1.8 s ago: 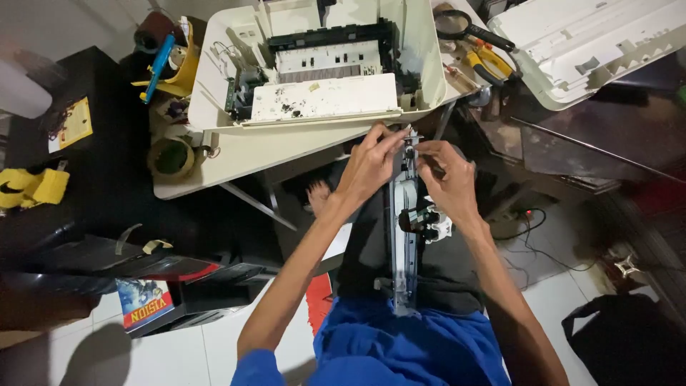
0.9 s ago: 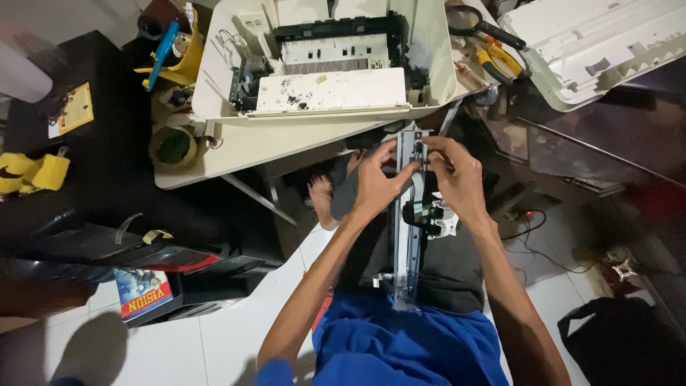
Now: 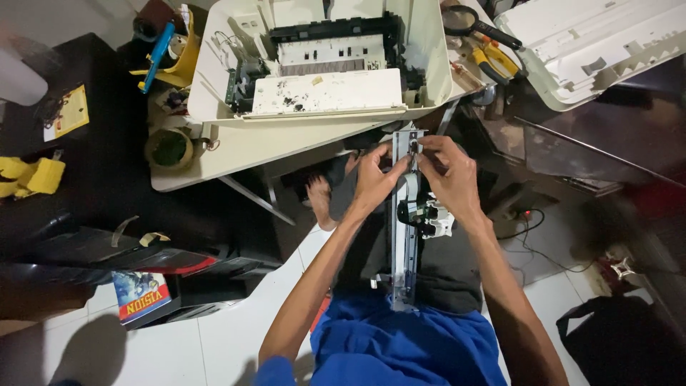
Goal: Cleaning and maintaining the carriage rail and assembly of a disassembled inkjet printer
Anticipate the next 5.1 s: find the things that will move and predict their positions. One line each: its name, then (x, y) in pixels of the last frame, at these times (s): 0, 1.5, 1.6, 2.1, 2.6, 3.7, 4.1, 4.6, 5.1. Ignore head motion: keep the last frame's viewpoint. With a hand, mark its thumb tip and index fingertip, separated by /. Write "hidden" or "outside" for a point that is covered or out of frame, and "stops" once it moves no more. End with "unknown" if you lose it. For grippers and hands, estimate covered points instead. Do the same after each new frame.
left hand: (411, 157)/(408, 153) (417, 148)/(410, 154) (417, 146)/(411, 152) (418, 147)/(402, 161) (414, 149)/(409, 150) (385, 174)/(385, 172) (381, 196)/(384, 194) (389, 198)/(386, 193) (392, 200)/(395, 191)
right hand: (422, 157)/(421, 141) (419, 145)/(418, 136) (421, 145)/(420, 137) (423, 151)/(425, 137) (440, 248)/(434, 191) (433, 246)/(425, 202) (431, 245)/(425, 202) (434, 244)/(429, 198) (439, 249)/(438, 199)

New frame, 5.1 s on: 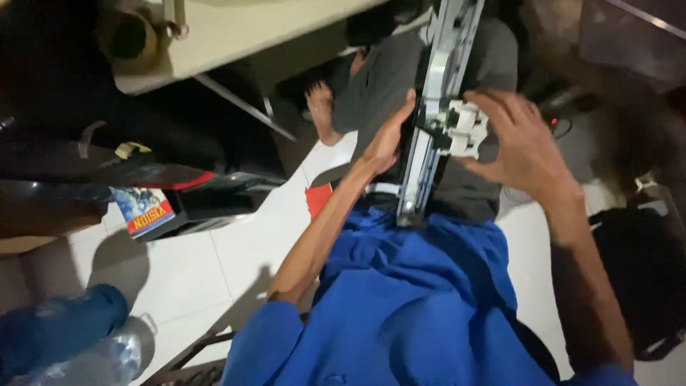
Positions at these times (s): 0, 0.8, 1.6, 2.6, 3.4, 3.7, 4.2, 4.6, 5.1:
printer carriage rail assembly: (435, 113) (351, 106) (294, 114) (246, 119) (354, 89) (359, 82) (354, 76) (350, 86) (348, 81)
left hand: (409, 102)/(412, 92) (311, 82)/(328, 66) (289, 117)/(282, 99) (226, 118)/(228, 98) (309, 87)/(319, 103) (301, 84)/(312, 100) (298, 113)/(309, 124) (289, 85)/(299, 97) (305, 57)/(303, 81)
right hand: (463, 159)/(470, 96) (381, 148)/(370, 83) (411, 144)/(413, 142) (449, 264)/(429, 246) (413, 255)/(396, 234) (407, 267)/(404, 242) (397, 192)/(397, 189) (405, 221)/(402, 212) (405, 232)/(399, 214)

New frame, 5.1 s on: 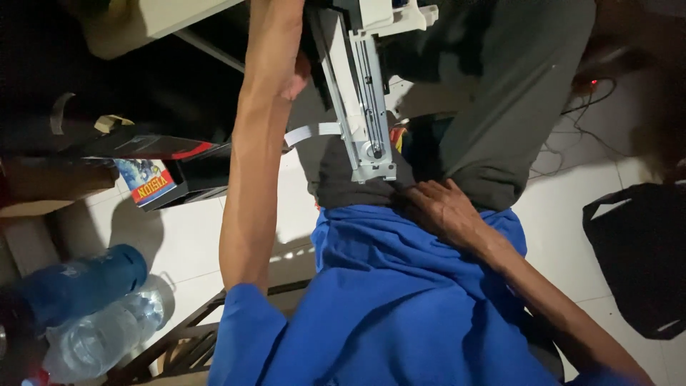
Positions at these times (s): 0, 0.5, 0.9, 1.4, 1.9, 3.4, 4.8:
printer carriage rail assembly: (345, 38) (354, 30) (327, 20) (324, 29) (322, 39) (383, 54) (437, 78)
left hand: (291, 7)/(292, 38) outside/(332, 1) outside outside/(254, 5) outside (392, 28)/outside (464, 73)/(404, 28)
right hand: (408, 213)/(402, 193) (392, 228)/(386, 191) (400, 222)/(399, 182) (399, 226)/(383, 199) (391, 146)/(396, 132) (477, 125)/(502, 77) (442, 159)/(521, 67)

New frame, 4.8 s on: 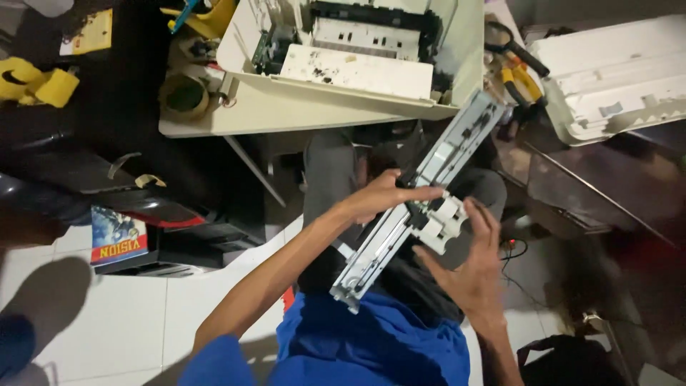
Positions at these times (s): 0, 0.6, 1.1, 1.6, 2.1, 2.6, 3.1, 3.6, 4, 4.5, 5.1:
printer carriage rail assembly: (418, 198) (410, 215) (406, 225) (402, 225) (413, 216) (440, 211) (484, 226) (514, 190) (546, 174) (567, 163) (544, 165)
left hand: (438, 195)/(398, 169) (415, 177)/(429, 197) (400, 185)/(404, 188) (391, 184)/(372, 194) (407, 169)/(402, 181) (428, 172)/(432, 187) (458, 179)/(473, 191) (477, 141)/(475, 168) (511, 119)/(500, 145) (529, 110)/(511, 116) (512, 115)/(493, 116)
right hand: (417, 251)/(465, 202) (409, 258)/(451, 221) (409, 266)/(442, 230) (408, 265)/(439, 227) (433, 239)/(458, 188) (474, 235)/(482, 184) (534, 256)/(529, 195) (586, 204)/(571, 142) (626, 188)/(618, 128) (648, 167)/(639, 110) (631, 176)/(619, 115)

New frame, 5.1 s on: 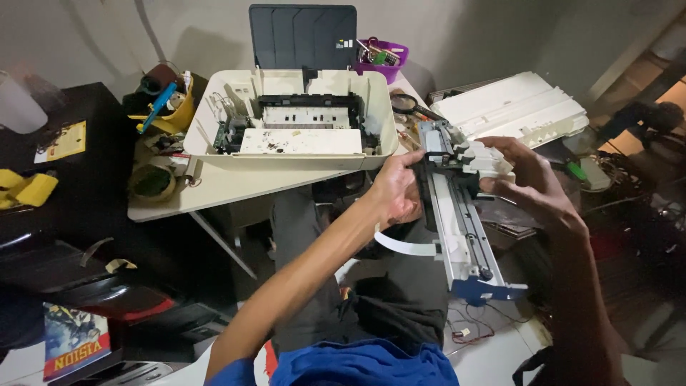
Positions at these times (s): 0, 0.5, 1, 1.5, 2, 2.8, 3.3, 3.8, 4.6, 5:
printer carriage rail assembly: (450, 188) (443, 200) (440, 208) (431, 246) (418, 255) (417, 204) (399, 127) (385, 153) (359, 178) (359, 183)
long metal guide rod: (504, 205) (504, 205) (504, 205) (504, 205) (521, 200) (540, 226) (584, 250) (557, 281) (486, 263) (457, 266)
left hand: (420, 158)/(413, 162) (442, 176)/(445, 183) (443, 180)/(445, 187) (432, 232)/(424, 231) (416, 249)/(410, 246) (413, 191)/(417, 187) (383, 103)/(387, 99) (377, 130)/(382, 130) (354, 158)/(360, 159) (344, 162)/(350, 160)
right hand: (492, 181)/(478, 146) (480, 210)/(476, 152) (555, 209)/(553, 207) (559, 228)/(555, 210) (554, 216)/(553, 225) (540, 300)/(527, 291) (545, 297)/(540, 274) (526, 253)/(522, 234) (484, 301)/(476, 275) (453, 292)/(441, 266)

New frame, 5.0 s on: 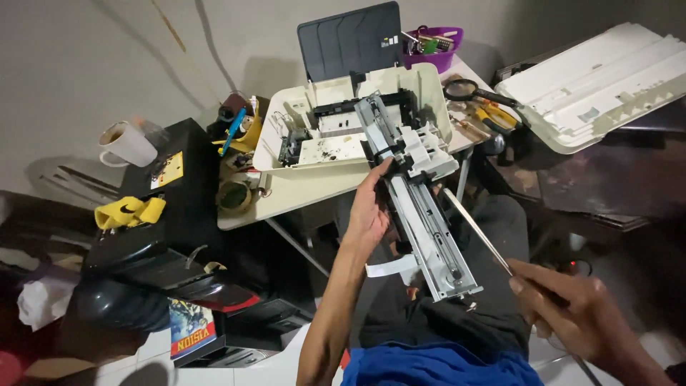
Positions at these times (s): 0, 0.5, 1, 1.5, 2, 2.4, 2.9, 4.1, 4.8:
printer carriage rail assembly: (405, 180) (409, 181) (406, 182) (407, 185) (405, 185) (402, 182) (410, 173) (425, 196) (424, 227)
long metal guide rod: (504, 264) (497, 248) (485, 244) (479, 243) (479, 244) (478, 240) (486, 232) (482, 270) (461, 276)
left hand: (387, 161)/(396, 158) (394, 161)/(397, 156) (393, 166)/(395, 161) (395, 167)/(399, 164) (392, 168)/(392, 165) (391, 165)/(391, 162) (404, 156)/(401, 154) (408, 192)/(403, 191) (414, 215)/(412, 210)
right hand: (517, 291)/(503, 263) (502, 267)/(488, 244) (494, 270)/(484, 239) (481, 259)/(475, 232) (487, 261)/(475, 247) (486, 257)/(479, 233) (489, 245)/(479, 228) (473, 248)/(466, 235) (452, 257)/(452, 249)

